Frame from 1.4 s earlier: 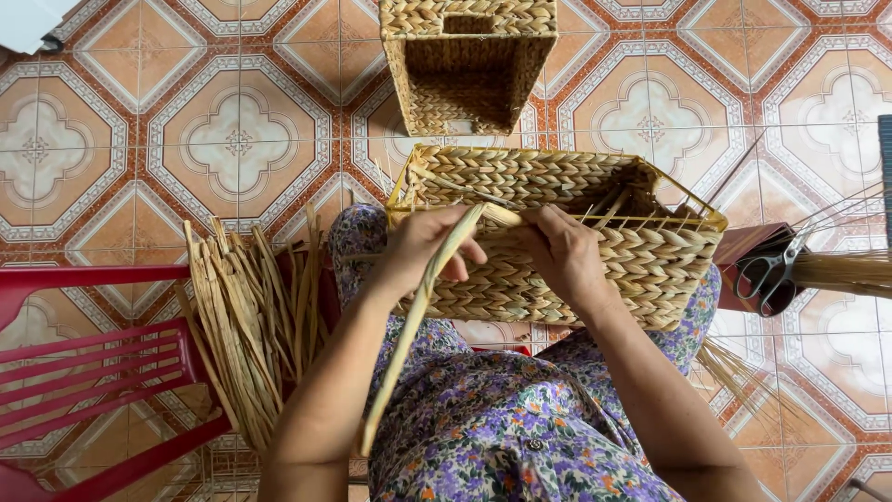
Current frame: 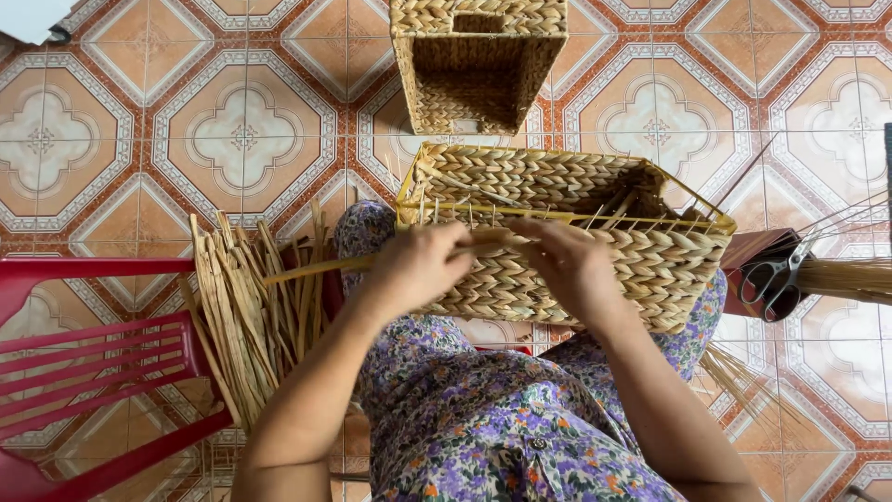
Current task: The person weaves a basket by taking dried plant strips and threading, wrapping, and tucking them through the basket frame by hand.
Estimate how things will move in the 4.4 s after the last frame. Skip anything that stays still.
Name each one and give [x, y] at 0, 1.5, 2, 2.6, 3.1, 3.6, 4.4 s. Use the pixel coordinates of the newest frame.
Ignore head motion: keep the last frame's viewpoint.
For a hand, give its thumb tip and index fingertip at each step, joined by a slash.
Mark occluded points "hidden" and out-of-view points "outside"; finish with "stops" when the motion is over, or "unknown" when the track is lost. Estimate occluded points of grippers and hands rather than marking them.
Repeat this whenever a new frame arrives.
dried plant strip: [334, 265] [381, 236] [391, 233] [386, 214] [385, 295] [450, 252] [429, 187]
dried plant strip: hidden [355, 285] [355, 277] hidden hidden hidden [303, 299]
left hand: [470, 259]/[467, 252] [465, 248]/[474, 225] [463, 228]/[461, 236] [469, 236]/[461, 222] [482, 247]/[478, 239] [436, 244]/[418, 240] [447, 241]/[424, 237]
right hand: [519, 246]/[518, 227] [514, 213]/[514, 204] [489, 224]/[482, 214] [492, 217]/[494, 205] [483, 223]/[474, 209] [482, 214]/[488, 211] [468, 219]/[474, 210]

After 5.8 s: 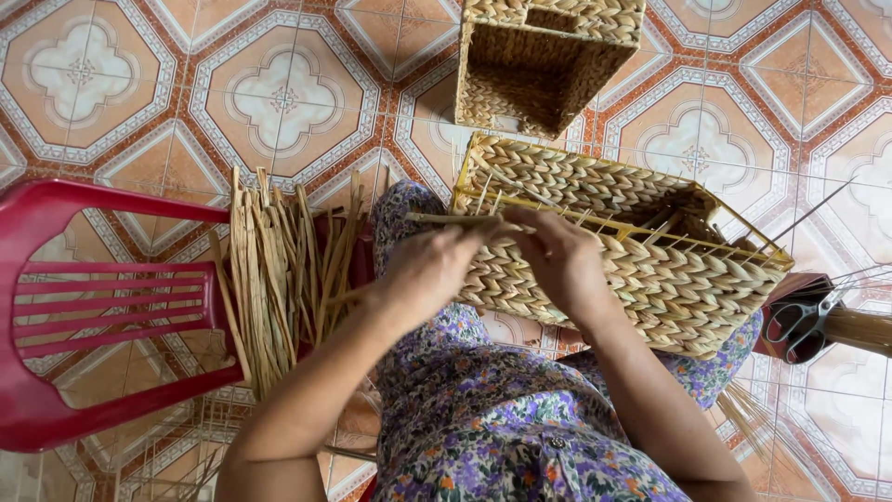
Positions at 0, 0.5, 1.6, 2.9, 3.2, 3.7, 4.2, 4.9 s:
woven basket with yellow wire frame: [613, 241] [616, 243] [618, 241] [599, 243] [601, 243] [599, 239] [595, 245] [594, 244]
dried plant strip: [453, 219] [438, 157] [396, 179] [364, 236] [384, 223] [402, 219] [410, 239] [420, 265]
dried plant strip: [355, 294] hidden hidden [489, 197] [497, 199] [461, 207] [459, 221] [445, 227]
left hand: [470, 245]/[487, 225] [487, 221]/[477, 217] [471, 239]/[463, 199] [463, 208]/[460, 204] [477, 219]/[476, 206] [474, 232]/[468, 225] [438, 225]/[442, 221] [329, 252]/[325, 251]
right hand: [512, 231]/[515, 214] [509, 216]/[514, 205] [505, 209]/[516, 198] [492, 208]/[495, 201] [498, 212]/[501, 202] [486, 208]/[483, 204] [485, 214]/[481, 212] [532, 250]/[523, 242]

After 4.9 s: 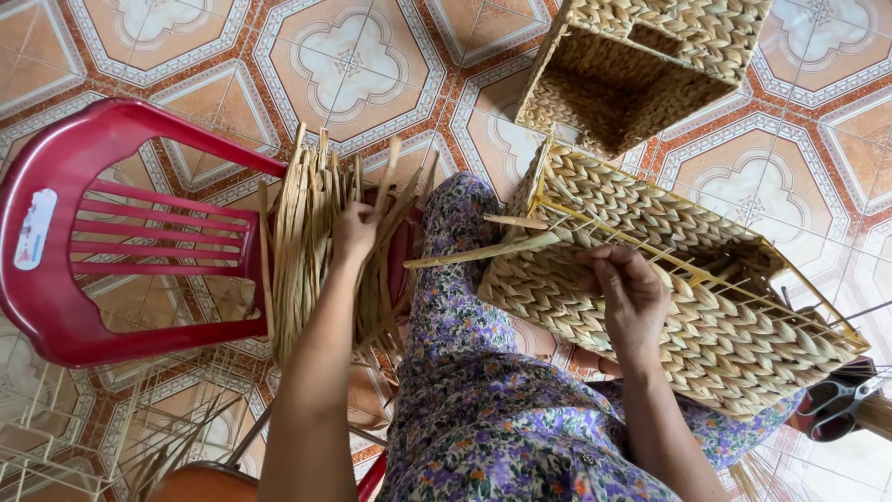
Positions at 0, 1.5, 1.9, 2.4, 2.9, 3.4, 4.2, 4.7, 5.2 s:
woven basket with yellow wire frame: [672, 272] [720, 292] [704, 277] [692, 273] [691, 270] [689, 266] [688, 272] stops
dried plant strip: [481, 252] [564, 221] [537, 234] [505, 249] [515, 252] [487, 277] [520, 212] [529, 148] [531, 214]
long dried plant strip: [386, 179] hidden [419, 221] [408, 220] [411, 210] [417, 186] [384, 209] [383, 256] [403, 222]
left hand: [376, 217]/[372, 216] [524, 242]/[531, 231] [544, 227]/[547, 218] [540, 213]/[541, 208] [547, 225]/[549, 212] [550, 219]/[547, 206] [527, 199]/[515, 187] [527, 228]/[516, 219] [534, 198]/[548, 202]
right hand: [601, 263]/[594, 253] [619, 275]/[615, 263] [579, 225]/[592, 206] [575, 236]/[585, 221] [562, 246]/[571, 239] [561, 225]/[571, 220] [541, 211]/[550, 200] [558, 218]/[558, 200] [550, 232]/[551, 210]

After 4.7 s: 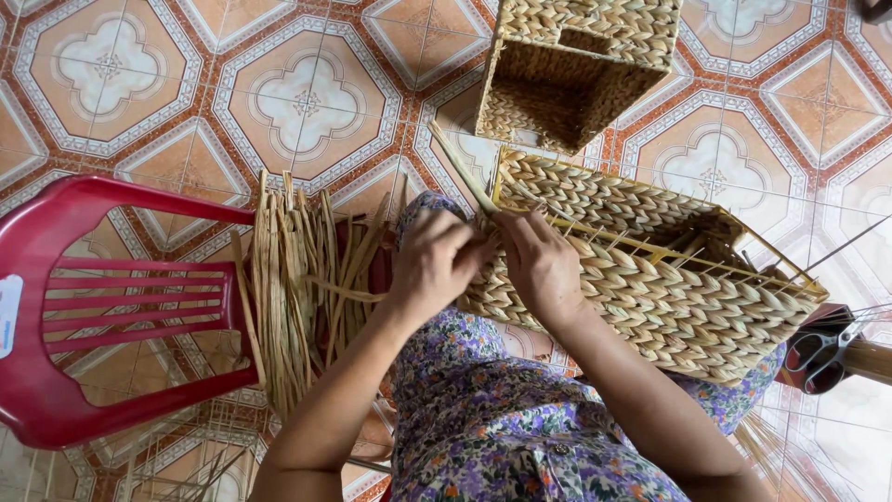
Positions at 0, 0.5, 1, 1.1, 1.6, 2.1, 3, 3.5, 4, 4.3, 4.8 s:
woven basket with yellow wire frame: [638, 262] [644, 265] [639, 262] [642, 265] [637, 265] [635, 266] [664, 273] [624, 288] [626, 286] [634, 278] [635, 278]
dried plant strip: [463, 170] [483, 229] [469, 226] [462, 222] [424, 199] [412, 217] [542, 284] [640, 334] [657, 366] [667, 385] [684, 417]
long dried plant strip: [348, 293] [363, 256] [371, 272] [367, 273] [363, 287] [359, 277] [484, 325] [576, 360] [620, 421] [612, 415] [623, 400]
left hand: [483, 242]/[472, 236] [487, 212]/[501, 214] [455, 205]/[468, 205] [465, 205]/[470, 201] [422, 208]/[433, 207] [466, 252]/[443, 207] [483, 211]/[490, 207] [504, 231]/[518, 168] [503, 307]/[487, 255] [616, 321]/[630, 309] [728, 367]/[731, 333]
right hand: [506, 229]/[502, 212] [505, 243]/[503, 222] [606, 276]/[595, 262] [627, 285]/[615, 277] [532, 268]/[522, 242] [502, 220]/[482, 179] [512, 225]/[518, 211] [786, 341]/[797, 329] [756, 355]/[761, 334] [739, 359]/[745, 331] [741, 353]/[755, 346]

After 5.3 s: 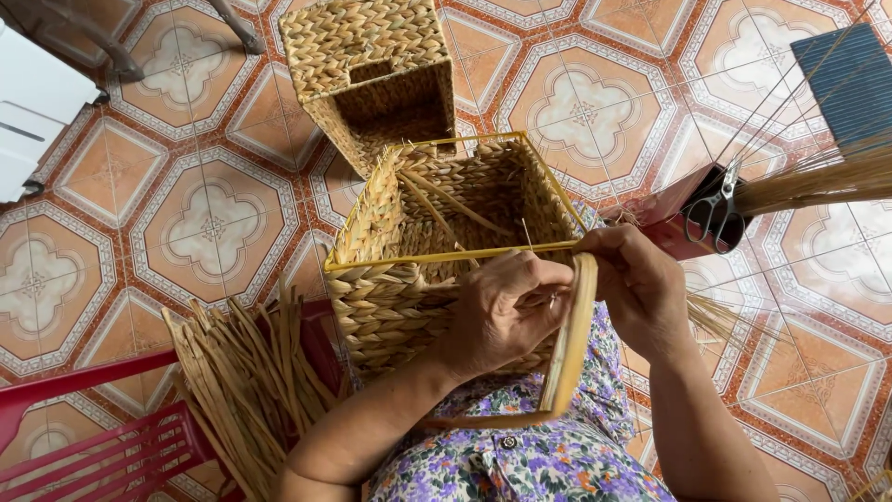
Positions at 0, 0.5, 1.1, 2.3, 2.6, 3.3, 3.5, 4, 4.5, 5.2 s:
dried plant strip: [553, 370] [549, 359] [544, 348] [514, 276] [516, 271] [524, 295] [524, 288] [520, 283] [507, 278] hidden
long dried plant strip: [569, 376] [480, 334] [354, 342] [361, 375] [347, 409] [330, 451] [359, 393] [435, 372] [446, 349] hidden
left hand: [579, 302]/[570, 282] [571, 338]/[593, 337] [485, 307]/[478, 285] [555, 311]/[557, 304] [494, 286]/[474, 276] [454, 312]/[442, 312] [260, 319]/[273, 320] [255, 344]/[256, 350] unknown
right hand: [592, 259]/[587, 250] [575, 254]/[575, 242] [578, 256]/[590, 239] [557, 269]/[553, 252] [565, 260]/[567, 257] [597, 249]/[607, 247] [609, 255]/[612, 252] [610, 265]/[617, 261] [660, 302]/[656, 279] [578, 277]/[574, 244]

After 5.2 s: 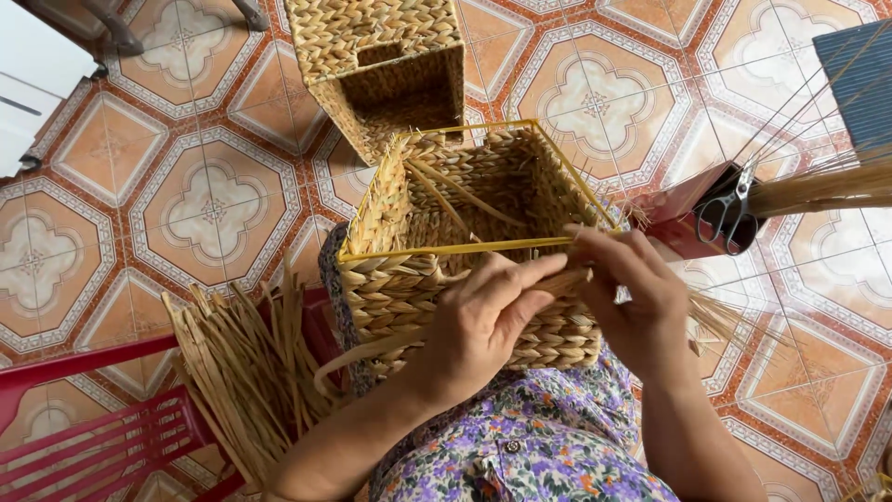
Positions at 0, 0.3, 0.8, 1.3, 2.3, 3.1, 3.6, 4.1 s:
woven basket with yellow wire frame: [477, 251] [476, 248] [473, 250] [472, 248] [481, 251] [475, 283] [478, 284] [477, 273]
long dried plant strip: hidden hidden hidden hidden [435, 250] [487, 286] [495, 316] [486, 350]
dried plant strip: [379, 346] [384, 350] [388, 346] [395, 343] [369, 377] hidden hidden hidden
left hand: [553, 303]/[557, 276] [550, 272]/[544, 262] [556, 281]/[547, 270] [533, 309]/[553, 273] [525, 289]/[522, 285] [551, 289]/[546, 264] [545, 298]/[543, 288] [548, 308]/[539, 295]
right hand: [590, 272]/[587, 238] [600, 283]/[608, 277] [579, 310]/[585, 301] [582, 250]/[587, 241] [564, 261]/[569, 251] [541, 329]/[560, 264] [559, 228]/[537, 222] [547, 255]/[519, 248]

